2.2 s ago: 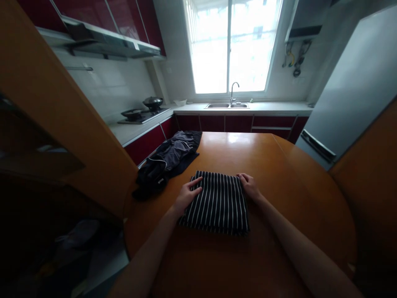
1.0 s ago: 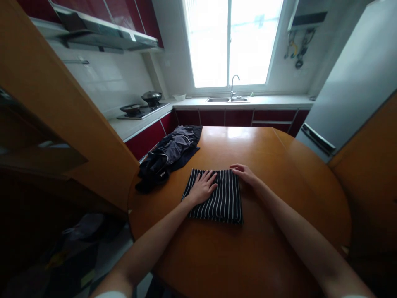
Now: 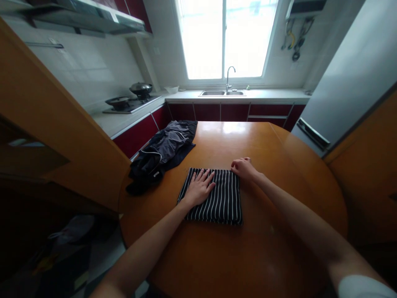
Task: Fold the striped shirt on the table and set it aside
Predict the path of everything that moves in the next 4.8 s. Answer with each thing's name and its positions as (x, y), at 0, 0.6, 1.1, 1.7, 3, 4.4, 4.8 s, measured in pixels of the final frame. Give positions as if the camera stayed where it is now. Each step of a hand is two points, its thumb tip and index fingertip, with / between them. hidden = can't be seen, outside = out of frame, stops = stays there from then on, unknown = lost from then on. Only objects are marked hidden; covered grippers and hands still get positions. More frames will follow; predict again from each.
black and white striped shirt: (212, 195) (212, 195) (212, 195) (212, 195) (211, 193) (240, 178) (285, 161)
right hand: (230, 168)/(230, 169) (239, 218)/(222, 196) (227, 212)/(220, 193) (234, 174)/(239, 169) (211, 219)/(211, 221) (265, 173)/(264, 175) (308, 158)/(305, 160)

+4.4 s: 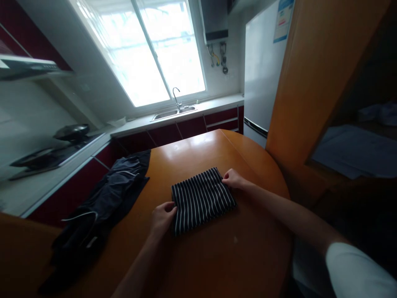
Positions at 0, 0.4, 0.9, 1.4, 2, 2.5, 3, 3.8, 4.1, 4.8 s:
black and white striped shirt: (201, 199) (238, 162) (241, 157) (243, 155) (242, 157) (245, 157) stops
left hand: (177, 207)/(176, 204) (218, 167)/(218, 165) (225, 165)/(224, 159) (235, 172)/(234, 164) (234, 174)/(235, 166) (235, 173)/(236, 166) (237, 171)/(238, 164) (211, 183)/(211, 176) (183, 196)/(184, 188) (179, 202)/(181, 192)
right hand: (224, 182)/(224, 185) (254, 152)/(254, 155) (256, 152)/(257, 147) (245, 171)/(244, 162) (270, 162)/(269, 153) (274, 162)/(273, 156) (267, 160)/(267, 152) (218, 195)/(217, 187) (198, 201)/(198, 190) (190, 194)/(190, 186)

